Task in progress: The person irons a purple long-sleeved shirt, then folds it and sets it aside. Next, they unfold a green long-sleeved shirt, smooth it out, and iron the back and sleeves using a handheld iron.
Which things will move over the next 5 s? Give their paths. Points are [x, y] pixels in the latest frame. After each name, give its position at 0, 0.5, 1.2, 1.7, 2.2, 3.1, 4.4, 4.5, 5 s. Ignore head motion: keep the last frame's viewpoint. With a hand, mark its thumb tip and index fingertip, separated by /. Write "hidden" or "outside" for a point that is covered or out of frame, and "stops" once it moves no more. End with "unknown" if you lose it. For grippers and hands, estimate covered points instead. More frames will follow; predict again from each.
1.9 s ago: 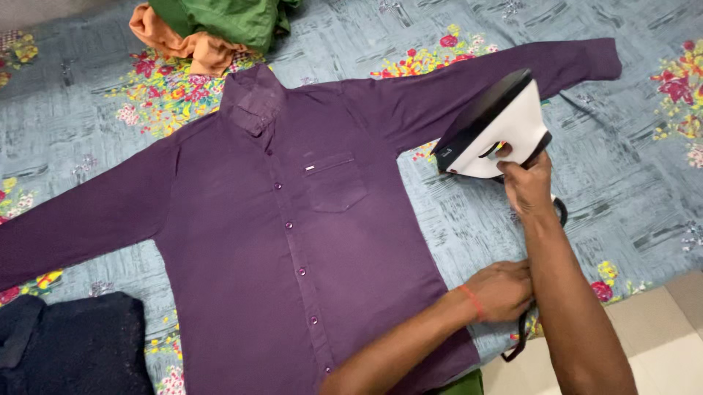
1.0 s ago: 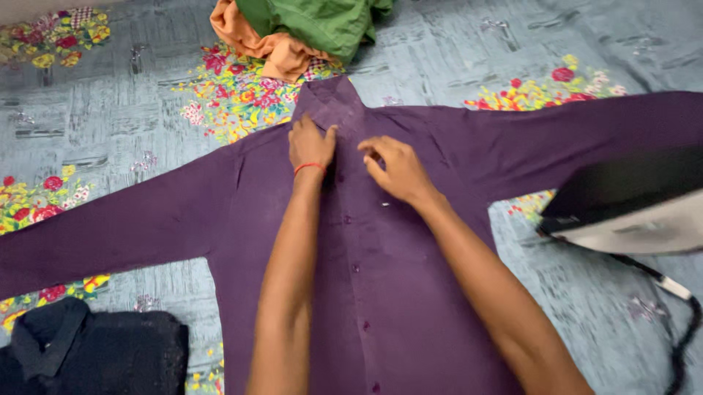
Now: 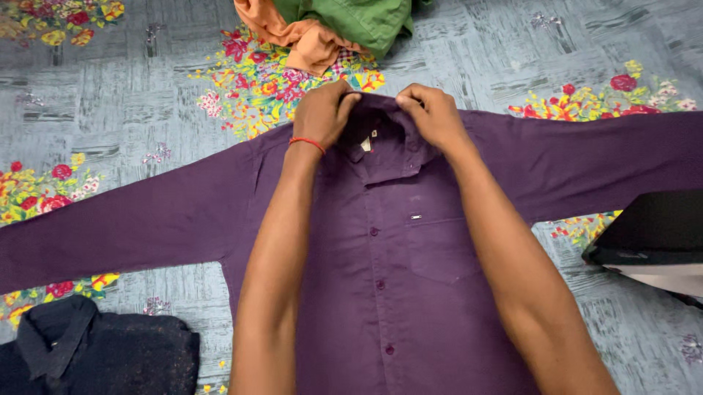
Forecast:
left hand: [362, 96]/[352, 97] [320, 102]/[312, 95] [302, 138]/[299, 134] [308, 135]/[312, 140] [319, 144]/[323, 138] [340, 113]/[329, 113] [264, 145]/[242, 135] [263, 148]/[241, 138] [272, 154]/[248, 148]
right hand: [399, 100]/[402, 101] [408, 88]/[398, 100] [395, 111]/[406, 93] [397, 108]/[398, 108] [351, 131]/[341, 107] [400, 107]/[410, 99] [470, 133]/[488, 105] [472, 137]/[493, 108] [469, 128]/[487, 112]

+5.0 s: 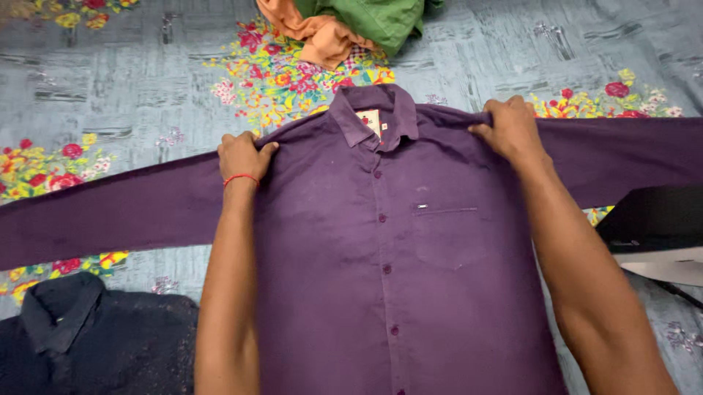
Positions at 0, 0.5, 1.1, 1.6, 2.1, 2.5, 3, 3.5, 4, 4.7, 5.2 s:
purple long-sleeved shirt: [384, 244] [365, 211] [322, 251] outside outside outside [182, 339] [162, 355] [134, 367] [148, 350] [121, 358]
left hand: [276, 146]/[252, 140] [57, 47]/[26, 50] unknown
right hand: [471, 130]/[488, 114] outside outside unknown

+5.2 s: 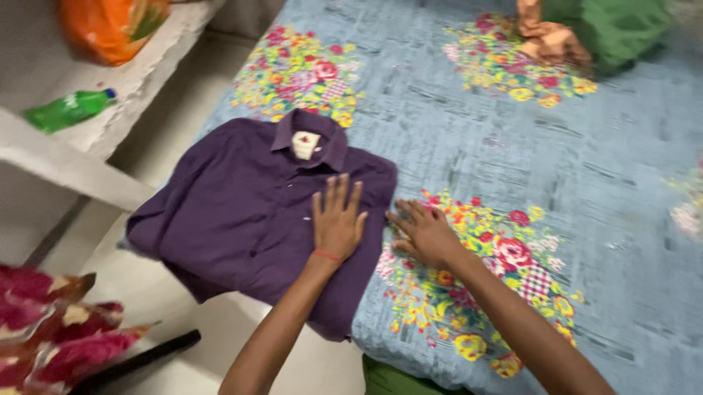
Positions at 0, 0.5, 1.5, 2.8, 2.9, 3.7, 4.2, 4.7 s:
purple long-sleeved shirt: [275, 214] [259, 203] stops
green long-sleeved shirt: [610, 27] [610, 27] [605, 88] [487, 325] [498, 303] [617, 255] [519, 261] [505, 261]
left hand: [365, 213]/[358, 182] [527, 144]/[537, 121] [555, 154]/[546, 104] [473, 227]/[493, 184] [497, 220]/[510, 184] [539, 257]/[538, 215] [471, 307]/[487, 292] [443, 196]/[430, 192]
right hand: [396, 244]/[391, 210] [535, 156]/[540, 132] [569, 172]/[582, 169] [543, 338]/[531, 324] [596, 325]/[584, 308] [603, 225]/[609, 189] [611, 216]/[613, 197] [598, 216]/[608, 211]

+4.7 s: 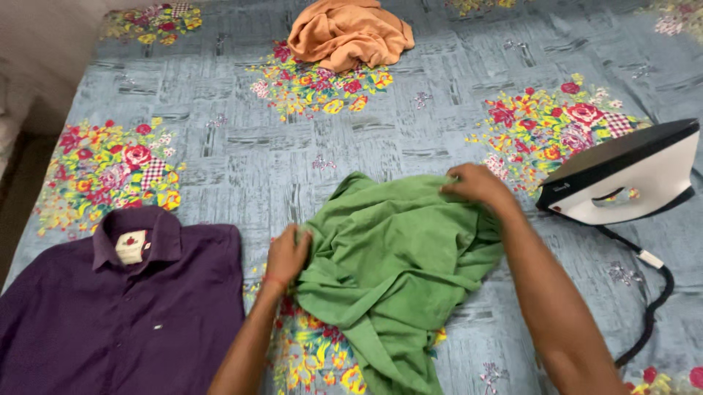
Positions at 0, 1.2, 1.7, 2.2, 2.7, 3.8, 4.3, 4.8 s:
green long-sleeved shirt: [395, 258] [389, 194] [377, 196] [384, 172] [376, 175] [358, 172] [361, 165] [362, 191]
left hand: [307, 229]/[297, 229] [396, 248]/[390, 216] [174, 228]/[175, 226] [64, 221]/[91, 206] [112, 187]/[102, 193] [50, 210]/[42, 210] [75, 200]/[55, 189] [286, 177]/[282, 163]
right hand: [444, 186]/[452, 177] [424, 235]/[430, 229] [244, 196]/[224, 175] [305, 139]/[300, 121] [314, 131]/[325, 118] [310, 122]/[318, 112] [305, 119]/[307, 105] [412, 152]/[414, 134]

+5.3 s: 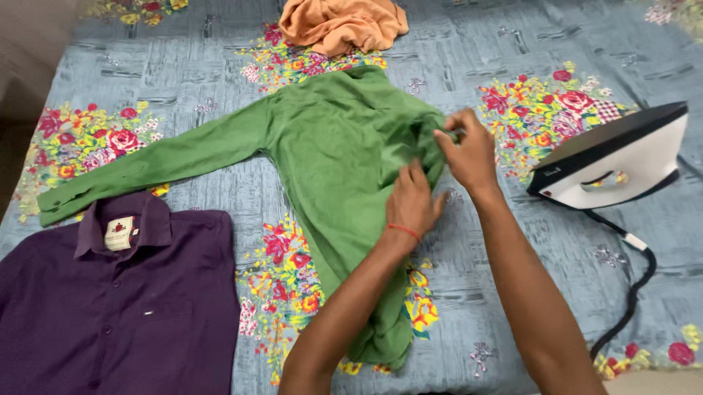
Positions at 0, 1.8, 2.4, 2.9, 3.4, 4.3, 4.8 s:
green long-sleeved shirt: [351, 181] [342, 173] [343, 163] [364, 161] [369, 164] [361, 167] [367, 164]
left hand: [442, 192]/[420, 172] [426, 122]/[416, 116] [441, 87]/[434, 77] [425, 112]/[427, 106] [341, 75]/[325, 80] [357, 39]/[343, 52] [359, 56]/[360, 67]
right hand: [437, 135]/[450, 129] outside outside [701, 140]/outside [416, 90]/[416, 82] [403, 74]/[411, 75] [390, 74]/[404, 64]

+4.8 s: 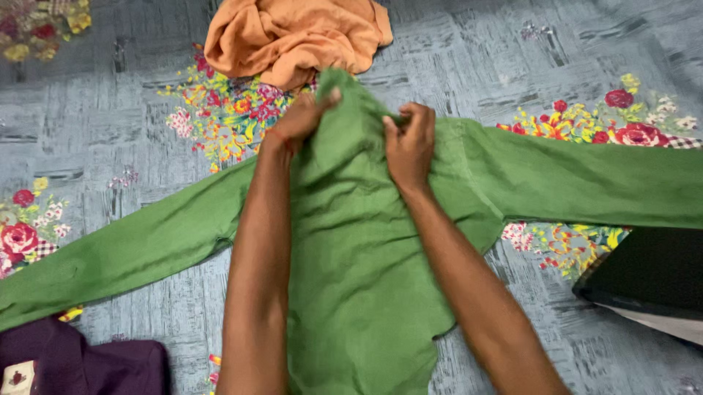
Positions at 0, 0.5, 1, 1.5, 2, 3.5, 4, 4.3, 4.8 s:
green long-sleeved shirt: [362, 241] [365, 244] [358, 230] [368, 247] [391, 297] [402, 307] [400, 329] [404, 344] [404, 344]
left hand: [341, 99]/[344, 109] [301, 206]/[273, 182] outside/[353, 371] outside outside outside outside outside outside
right hand: [385, 122]/[403, 108] [455, 234]/[470, 209] [401, 332]/[406, 316] [355, 391]/[391, 324] outside outside outside outside outside

